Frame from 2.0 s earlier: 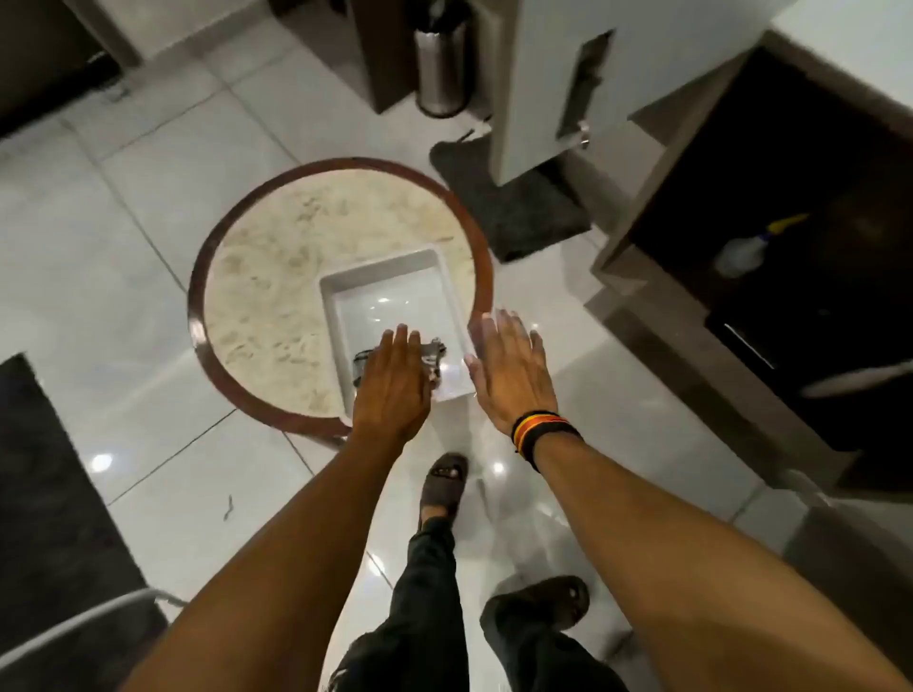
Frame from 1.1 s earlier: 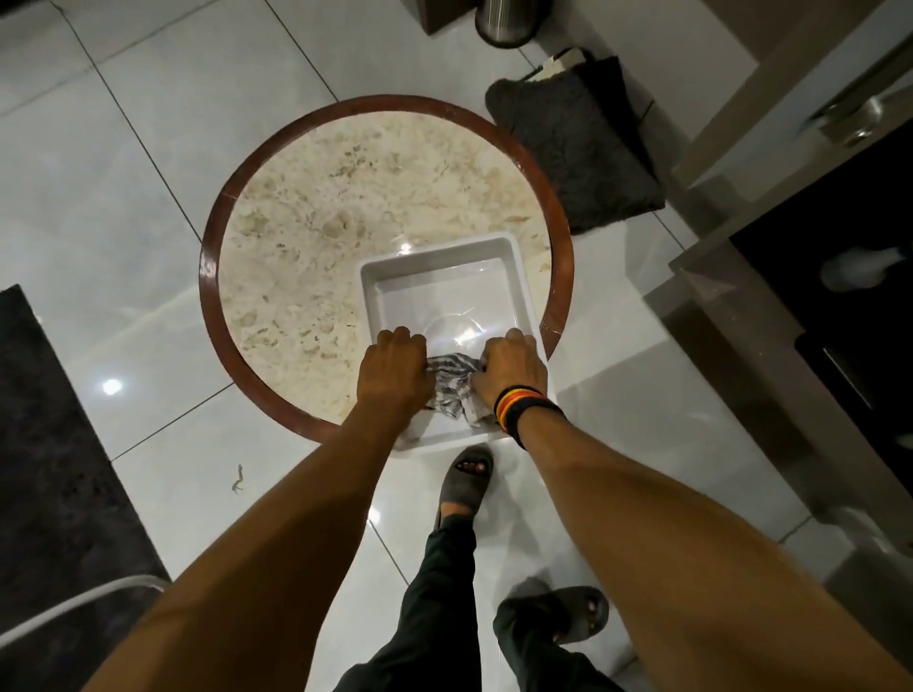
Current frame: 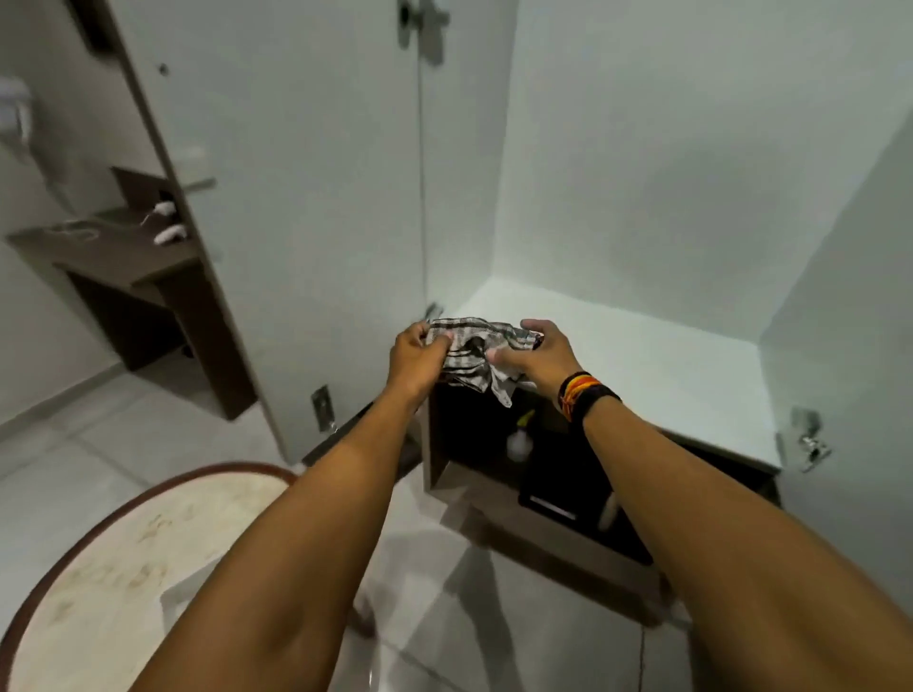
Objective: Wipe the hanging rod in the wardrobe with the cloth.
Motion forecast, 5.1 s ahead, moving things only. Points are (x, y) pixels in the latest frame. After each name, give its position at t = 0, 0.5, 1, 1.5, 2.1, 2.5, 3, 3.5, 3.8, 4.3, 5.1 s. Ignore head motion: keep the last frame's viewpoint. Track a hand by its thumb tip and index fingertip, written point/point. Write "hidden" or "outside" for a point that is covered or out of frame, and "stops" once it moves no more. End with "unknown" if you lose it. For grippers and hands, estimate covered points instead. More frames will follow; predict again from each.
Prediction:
checkered cloth: (479, 354) (639, 80) outside outside outside outside outside outside outside outside outside
left hand: (449, 335)/(443, 337) (603, 50)/(598, 57) outside outside outside outside outside outside outside outside outside
right hand: (486, 355)/(518, 331) (668, 90)/(690, 64) outside outside outside outside outside outside outside outside outside

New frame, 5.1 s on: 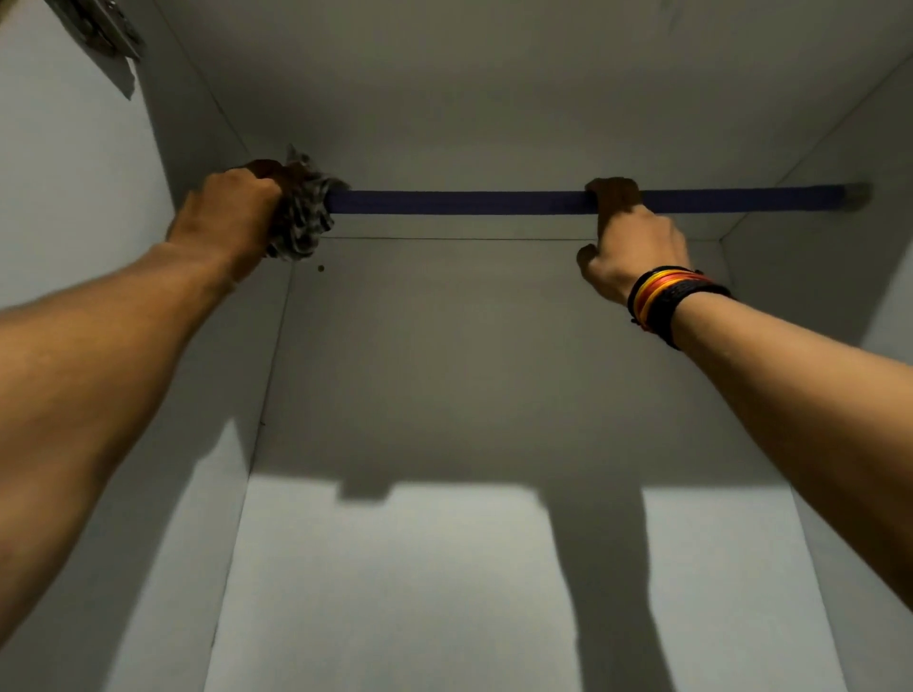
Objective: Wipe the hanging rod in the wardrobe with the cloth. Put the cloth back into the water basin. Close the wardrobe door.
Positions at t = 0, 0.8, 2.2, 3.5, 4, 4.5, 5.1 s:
checkered cloth: (300, 207) (541, 206) outside hidden hidden hidden hidden
left hand: (277, 221)/(280, 177) (503, 217)/(504, 203) outside unknown
right hand: (588, 250)/(598, 193) (596, 241)/(594, 182) outside unknown

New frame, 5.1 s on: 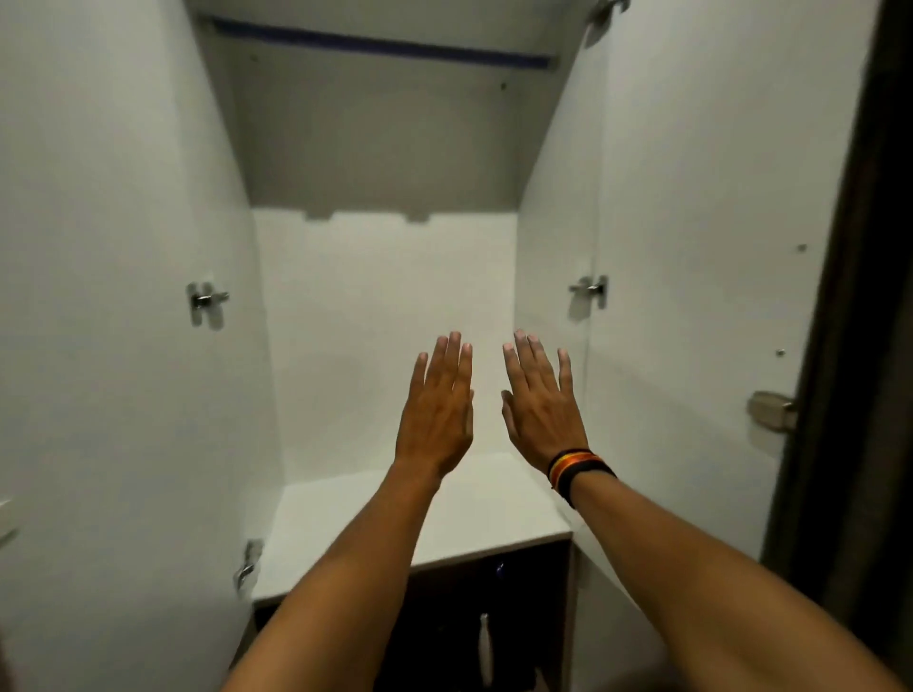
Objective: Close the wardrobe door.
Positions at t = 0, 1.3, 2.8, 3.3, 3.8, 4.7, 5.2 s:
wooden wardrobe door with lock: (713, 314) (680, 218) (522, 274) (540, 235) stops
wooden wardrobe door without lock: (100, 357) (100, 357) (100, 357) (100, 357) (100, 357) (179, 343) (314, 277)
left hand: (466, 390)/(462, 345) (739, 302)/(747, 292) (445, 270)/(447, 259) (416, 282)/(414, 235) (111, 193)/outside (53, 352)/(117, 354) (398, 311)/(402, 319)
right hand: (512, 396)/(515, 346) (742, 342)/(726, 352) (441, 304)/(440, 305) (450, 314)/(469, 273) (116, 120)/(85, 59) (43, 272)/(102, 262) (401, 261)/(397, 260)

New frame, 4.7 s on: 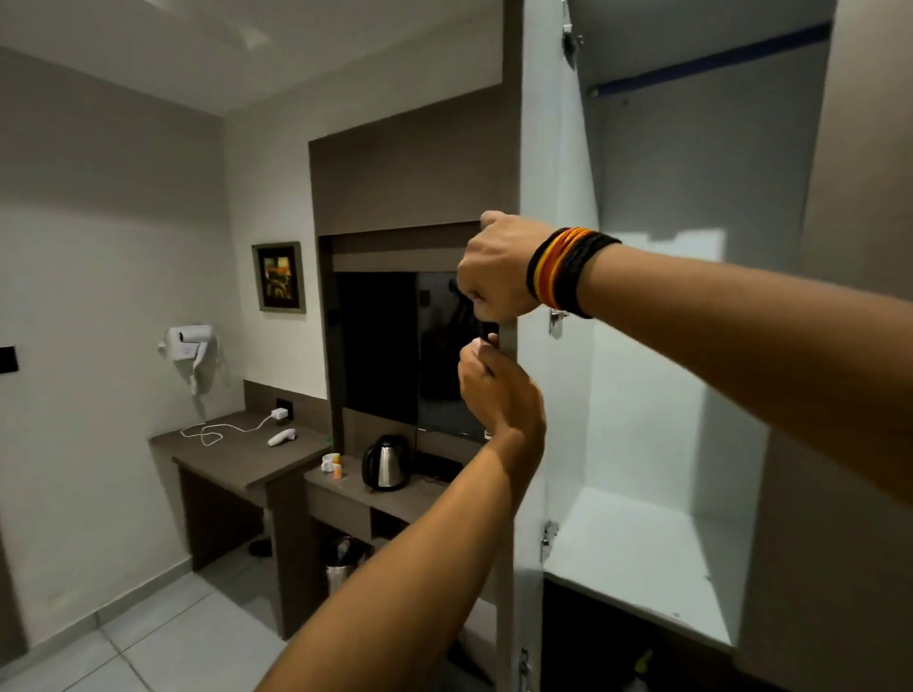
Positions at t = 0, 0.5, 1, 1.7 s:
wooden wardrobe door without lock: (534, 350) (641, 304) (646, 280) (653, 246)
left hand: (475, 347)/(501, 353) (734, 346)/(739, 355) (760, 336)/(762, 340) (760, 321)/(753, 305)
right hand: (480, 300)/(508, 295) (748, 294)/(743, 291) (780, 274)/(764, 277) (815, 300)/(846, 242)

